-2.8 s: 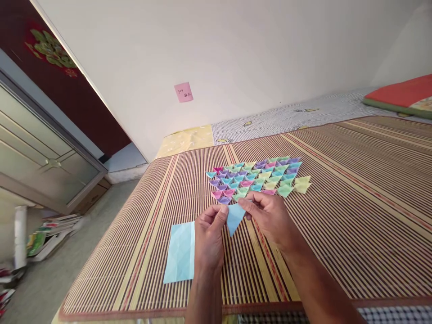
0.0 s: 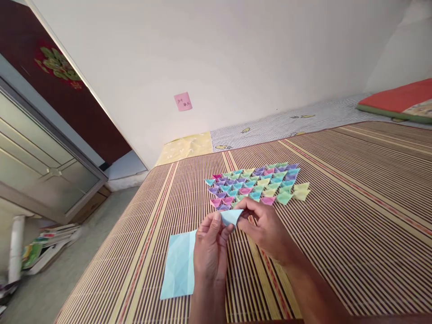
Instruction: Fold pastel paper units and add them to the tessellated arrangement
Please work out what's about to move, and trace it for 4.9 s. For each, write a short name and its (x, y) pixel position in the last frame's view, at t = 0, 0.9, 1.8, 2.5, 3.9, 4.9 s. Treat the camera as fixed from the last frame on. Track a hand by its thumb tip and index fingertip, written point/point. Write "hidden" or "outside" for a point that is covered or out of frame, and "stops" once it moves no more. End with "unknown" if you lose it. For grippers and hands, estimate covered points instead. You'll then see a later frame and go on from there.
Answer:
light blue folded paper: (230, 217) (232, 223) (233, 230) (240, 230) (238, 226) (226, 220)
left hand: (222, 213)/(219, 214) (233, 214)/(233, 207) (240, 220)/(225, 201) (237, 217)/(243, 231) (237, 228)/(236, 220) (221, 215)/(224, 218)
right hand: (238, 216)/(235, 219) (232, 217)/(219, 215) (230, 215)/(229, 224) (233, 210)/(229, 215) (235, 203)/(233, 214) (231, 210)/(233, 218)

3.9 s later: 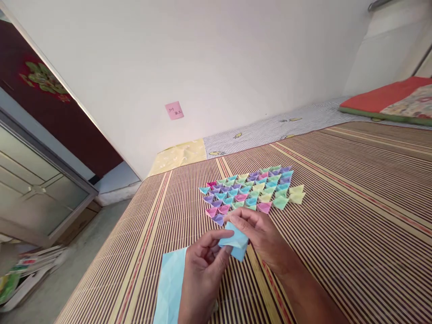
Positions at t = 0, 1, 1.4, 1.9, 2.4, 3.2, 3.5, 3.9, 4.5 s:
light blue folded paper: (235, 241) (222, 235) (221, 238) (223, 240) (223, 242) (225, 246) (225, 247) (226, 245) (232, 245)
left hand: (234, 243)/(233, 234) (216, 230)/(219, 232) (215, 231)/(213, 228) (213, 232)/(214, 233) (214, 233)/(217, 239) (217, 234)/(220, 239) (217, 234)/(223, 241) (216, 233)/(218, 242) (223, 236)/(222, 246)
right hand: (230, 215)/(229, 227) (226, 223)/(229, 232) (225, 227)/(227, 235) (225, 228)/(229, 236) (226, 231)/(229, 239) (222, 235)/(225, 244) (221, 234)/(226, 242) (221, 232)/(223, 234) (226, 218)/(238, 237)

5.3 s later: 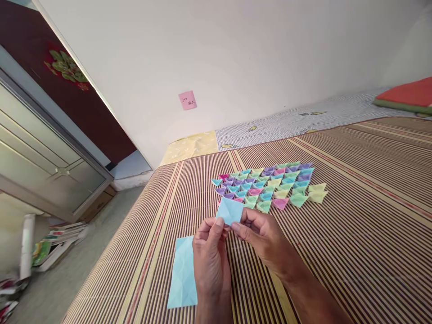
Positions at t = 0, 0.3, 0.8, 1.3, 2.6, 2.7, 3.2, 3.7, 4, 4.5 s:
light blue folded paper: (229, 212) (241, 213) (236, 219) (229, 220) (229, 221) (229, 221) (233, 229) (239, 232) (240, 233) (227, 225)
left hand: (223, 219)/(222, 227) (236, 220)/(235, 224) (229, 220)/(228, 221) (225, 225)/(227, 228) (226, 221)/(220, 221) (226, 221)/(220, 222) (233, 224)/(230, 226) (240, 225)/(232, 222) (244, 226)/(239, 238) (230, 221)/(228, 234)
right hand: (229, 225)/(232, 231) (238, 216)/(237, 218) (239, 222)/(247, 234) (238, 220)/(235, 226) (235, 220)/(239, 229) (235, 219)/(239, 229) (236, 217)/(239, 228) (239, 216)/(239, 226) (238, 218)/(238, 228) (231, 228)/(233, 237)

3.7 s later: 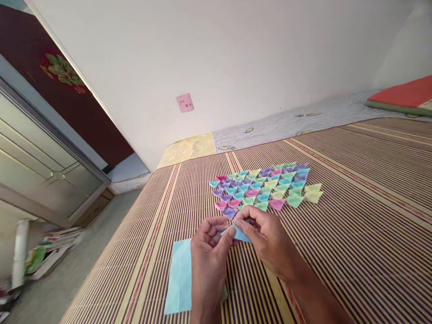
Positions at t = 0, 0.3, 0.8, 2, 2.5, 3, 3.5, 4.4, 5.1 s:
light blue folded paper: (236, 234) (236, 235) (223, 228) (220, 223) (219, 222) (222, 225) (222, 226) (230, 220) (233, 232)
left hand: (236, 227)/(229, 224) (240, 228)/(236, 240) (226, 223)/(224, 236) (220, 222)/(218, 231) (218, 222)/(219, 229) (224, 223)/(223, 232) (225, 223)/(223, 237) (223, 222)/(226, 234) (225, 223)/(227, 231)
right hand: (235, 218)/(235, 228) (234, 219)/(235, 230) (227, 230)/(229, 239) (230, 223)/(224, 224) (233, 221)/(224, 222) (232, 221)/(233, 230) (224, 227)/(231, 240) (228, 225)/(234, 236) (228, 238)/(241, 246)

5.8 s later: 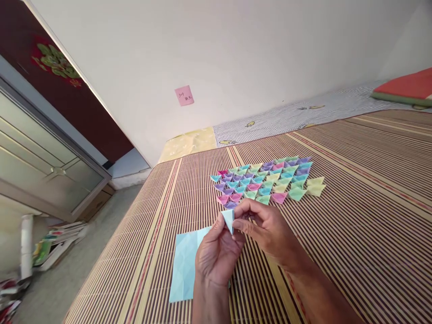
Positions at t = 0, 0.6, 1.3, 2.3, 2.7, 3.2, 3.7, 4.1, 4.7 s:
light blue folded paper: (228, 220) (237, 216) (227, 215) (244, 221) (224, 214) (225, 217) (224, 219) (224, 218) (229, 222)
left hand: (225, 213)/(227, 211) (233, 213)/(235, 214) (231, 214)/(228, 203) (246, 229)/(244, 218) (225, 221)/(221, 216) (224, 220)/(221, 213) (221, 218)/(219, 217) (221, 215)/(214, 215) (226, 218)/(220, 211)
right hand: (232, 221)/(235, 221) (244, 217)/(230, 211) (238, 210)/(228, 207) (239, 206)/(247, 220) (234, 218)/(228, 213) (231, 216)/(230, 225) (229, 216)/(230, 225) (229, 213)/(230, 215) (233, 216)/(238, 228)

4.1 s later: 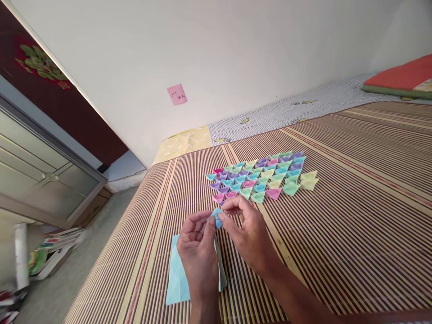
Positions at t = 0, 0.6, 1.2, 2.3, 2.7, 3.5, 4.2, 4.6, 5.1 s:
light blue folded paper: (217, 218) (223, 222) (220, 215) (221, 217) (221, 217) (219, 216) (230, 226) (217, 213) (220, 212)
left hand: (214, 215)/(208, 215) (219, 217)/(213, 211) (218, 218)/(214, 216) (220, 217)/(215, 216) (218, 216)/(212, 216) (216, 215)/(206, 215) (229, 224)/(227, 222) (212, 215)/(210, 219) (219, 217)/(211, 207)
right hand: (222, 213)/(224, 214) (226, 216)/(231, 227) (227, 213)/(223, 216) (228, 211)/(228, 218) (225, 212)/(226, 217) (221, 213)/(224, 219) (233, 224)/(240, 230) (221, 221)/(225, 224) (227, 211)/(221, 217)

